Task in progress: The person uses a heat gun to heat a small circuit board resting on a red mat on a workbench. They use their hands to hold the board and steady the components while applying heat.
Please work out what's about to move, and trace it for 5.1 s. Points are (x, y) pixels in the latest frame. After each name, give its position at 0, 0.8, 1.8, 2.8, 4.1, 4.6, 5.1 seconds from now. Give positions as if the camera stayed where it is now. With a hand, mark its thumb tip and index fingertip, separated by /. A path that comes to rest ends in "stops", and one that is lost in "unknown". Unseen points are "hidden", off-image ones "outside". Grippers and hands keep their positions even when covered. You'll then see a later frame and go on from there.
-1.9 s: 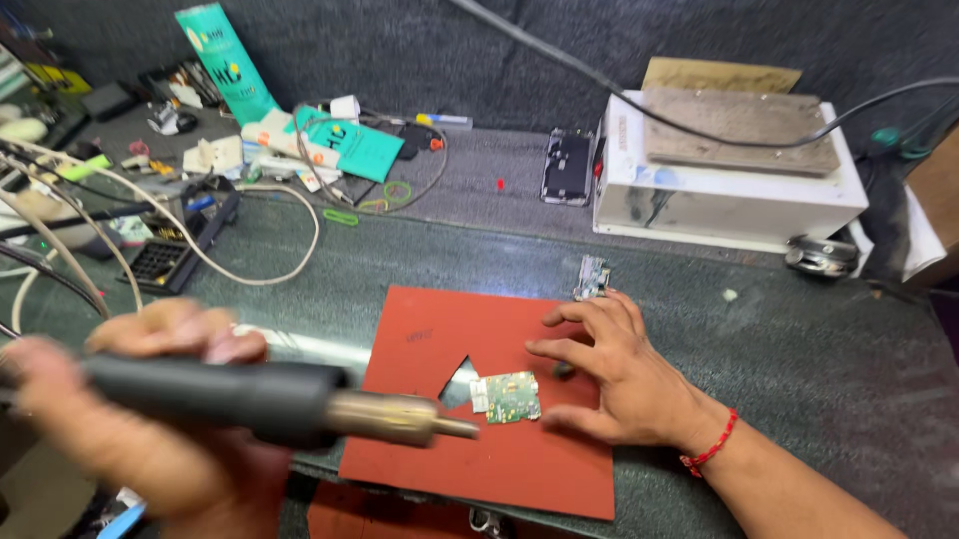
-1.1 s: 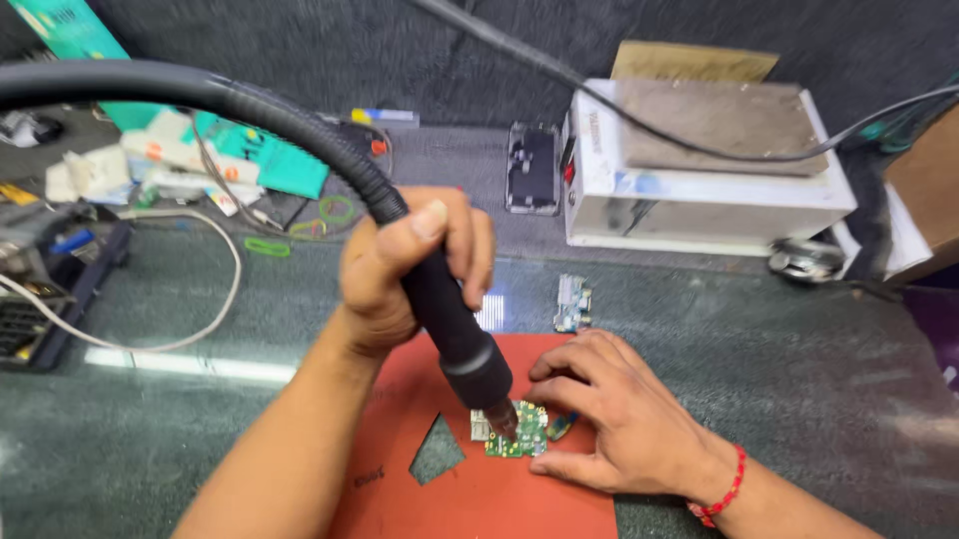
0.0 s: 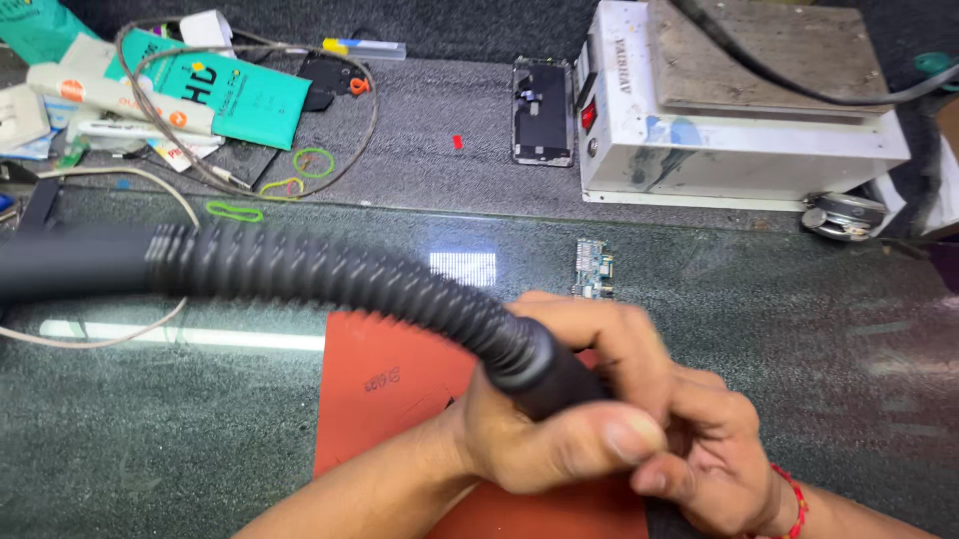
black heat gun with ribbed hose: (566, 392) (522, 320) (498, 331) (438, 309) (470, 331) (443, 306) (436, 343)
left hand: (644, 398)/(598, 406) (515, 302)/(514, 346) (525, 285)/(510, 332) (435, 298)/(457, 335) (458, 301)/(479, 316) (491, 296)/(480, 337) (477, 302)/(453, 337)
right hand: (636, 484)/(608, 421) (750, 499)/(767, 502) (627, 488)/(674, 488) (575, 456)/(569, 386) (577, 457)/(576, 385) (575, 454)/(568, 383) (569, 449)/(559, 381)

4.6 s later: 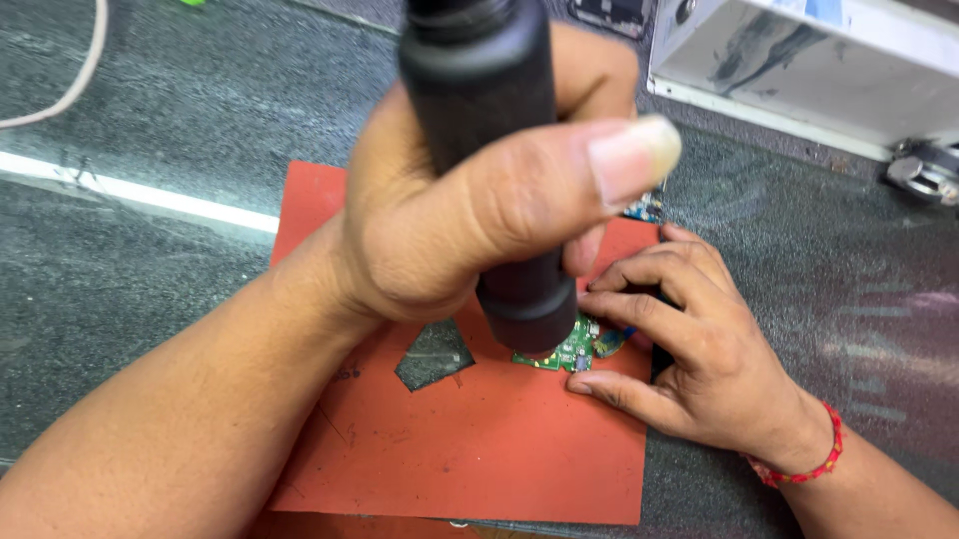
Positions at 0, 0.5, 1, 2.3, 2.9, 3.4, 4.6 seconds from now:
black heat gun with ribbed hose: (502, 172) (492, 236) (503, 237) (494, 199) (481, 200) (483, 205) (493, 184)
left hand: (613, 164)/(545, 237) (628, 166)/(513, 230) (629, 171)/(526, 236) (607, 109)/(537, 219) (602, 127)/(530, 211) (614, 123)/(535, 220) (603, 111)/(538, 207)
right hand: (578, 386)/(588, 308) (575, 382)/(583, 304) (580, 382)/(585, 306) (574, 406)/(593, 309) (579, 372)/(590, 291) stops

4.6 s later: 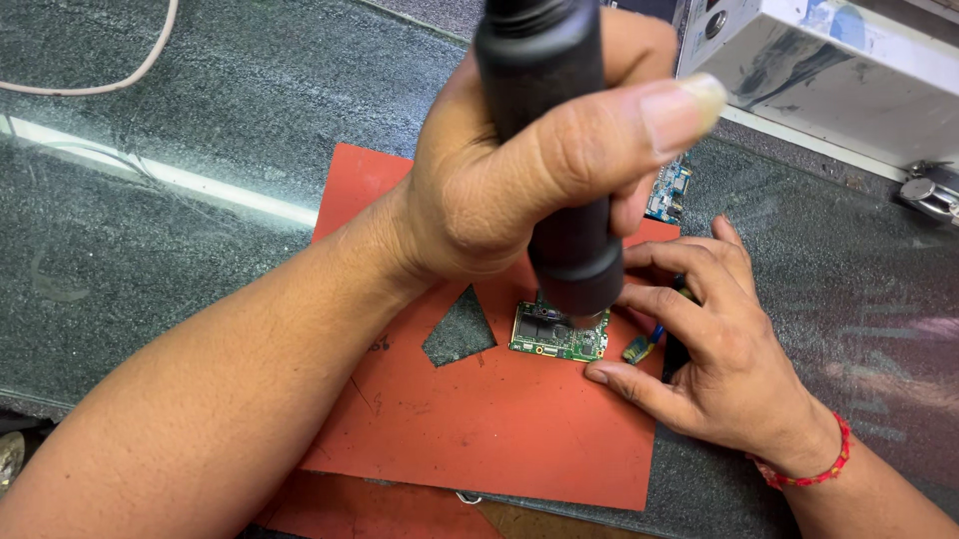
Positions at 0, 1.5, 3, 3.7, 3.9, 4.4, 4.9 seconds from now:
black heat gun with ribbed hose: (560, 172) (581, 189) (590, 188) (564, 242) (611, 234) (607, 227) (602, 213)
left hand: (679, 109)/(595, 198) (696, 145)/(579, 210) (704, 129)/(602, 220) (691, 159)/(631, 234) (769, 145)/(631, 244) (769, 141)/(631, 252) (718, 152)/(620, 233)
right hand: (594, 376)/(609, 300) (603, 387)/(615, 304) (606, 384)/(614, 303) (593, 387)/(604, 308) (589, 373)/(593, 296) (599, 382)/(612, 302) (612, 392)/(621, 314)

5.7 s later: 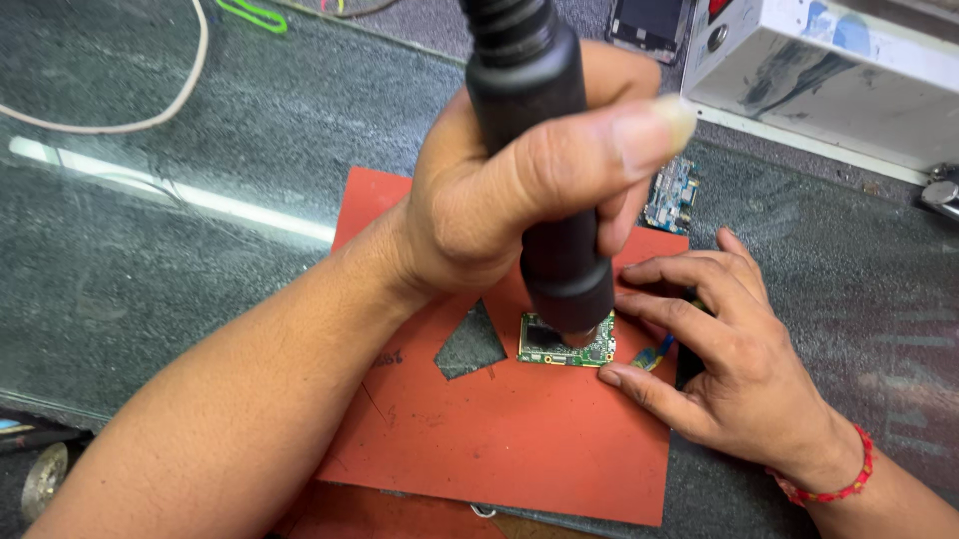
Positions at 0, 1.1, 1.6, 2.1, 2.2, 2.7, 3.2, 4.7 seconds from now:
black heat gun with ribbed hose: (550, 202) (537, 203) (517, 193) (523, 186) (514, 191) (528, 183) (535, 183) (591, 234)
left hand: (669, 128)/(586, 221) (647, 174)/(531, 226) (631, 169)/(508, 216) (625, 136)/(527, 208) (611, 148)/(521, 219) (615, 110)/(544, 198) (625, 123)/(553, 199) (655, 206)/(564, 231)

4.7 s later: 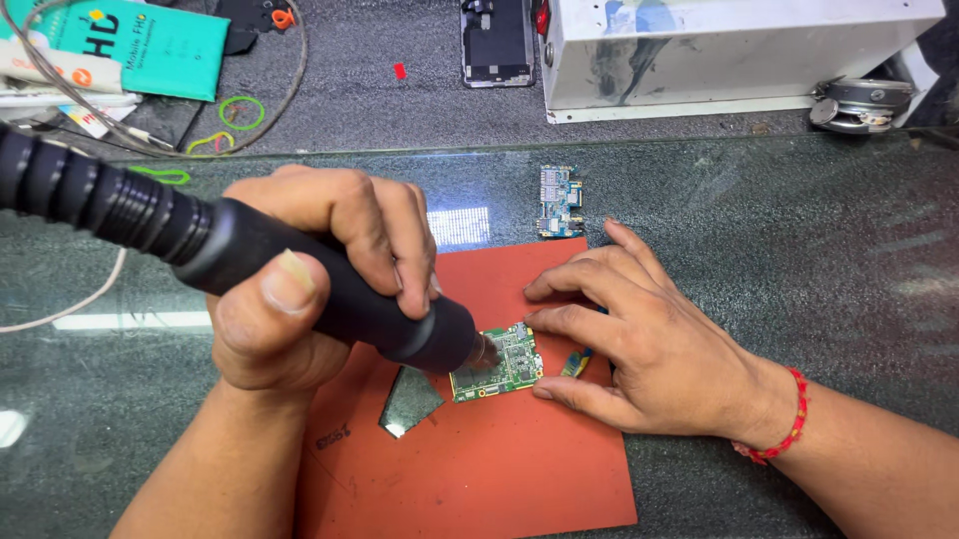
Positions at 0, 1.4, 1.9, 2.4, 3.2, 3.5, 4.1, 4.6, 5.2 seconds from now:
black heat gun with ribbed hose: (348, 296) (377, 305) (390, 322) (385, 320) (376, 331) (360, 331) (364, 329) (368, 328) (374, 330)
left hand: (306, 282)/(376, 288) (353, 312)/(390, 301) (367, 348)/(401, 335) (372, 341)/(406, 323) (363, 370)/(406, 332) (338, 369)/(383, 330) (371, 367)/(380, 332) (374, 361)/(389, 332) (382, 367)/(395, 329)
right hand: (546, 397)/(538, 330) (551, 396)/(539, 328) (555, 396)/(542, 328) (557, 381)/(552, 317) stops

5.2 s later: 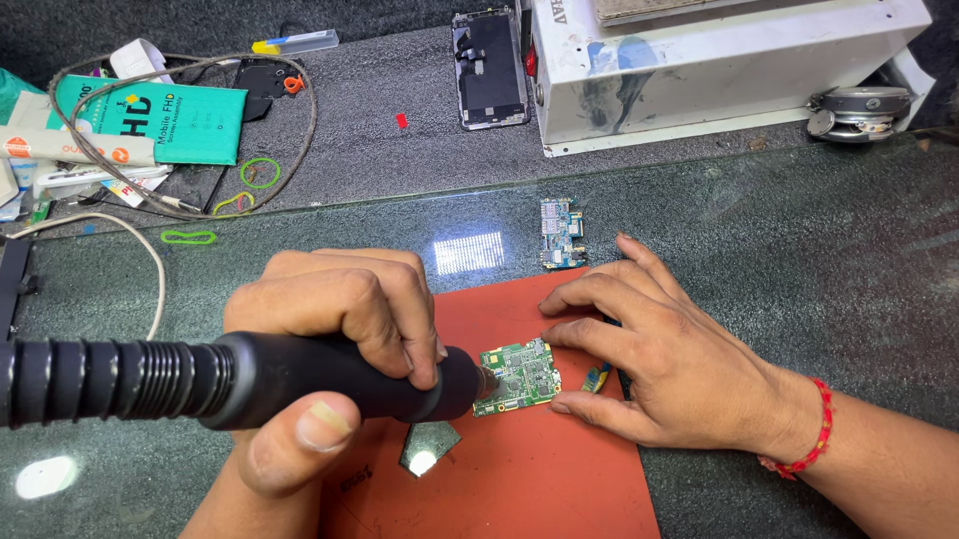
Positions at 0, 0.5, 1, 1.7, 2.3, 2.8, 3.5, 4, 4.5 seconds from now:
black heat gun with ribbed hose: (354, 382) (362, 382) (369, 390) (376, 388) (371, 391) (370, 396) (347, 396) (347, 391) (356, 395)
left hand: (347, 421)/(384, 375) (352, 422)/(395, 377) (355, 429)/(401, 386) (378, 430)/(408, 373) (379, 434)/(407, 375) (386, 444)/(410, 380) (343, 441)/(396, 380) (325, 434)/(395, 370) (337, 449)/(405, 389)

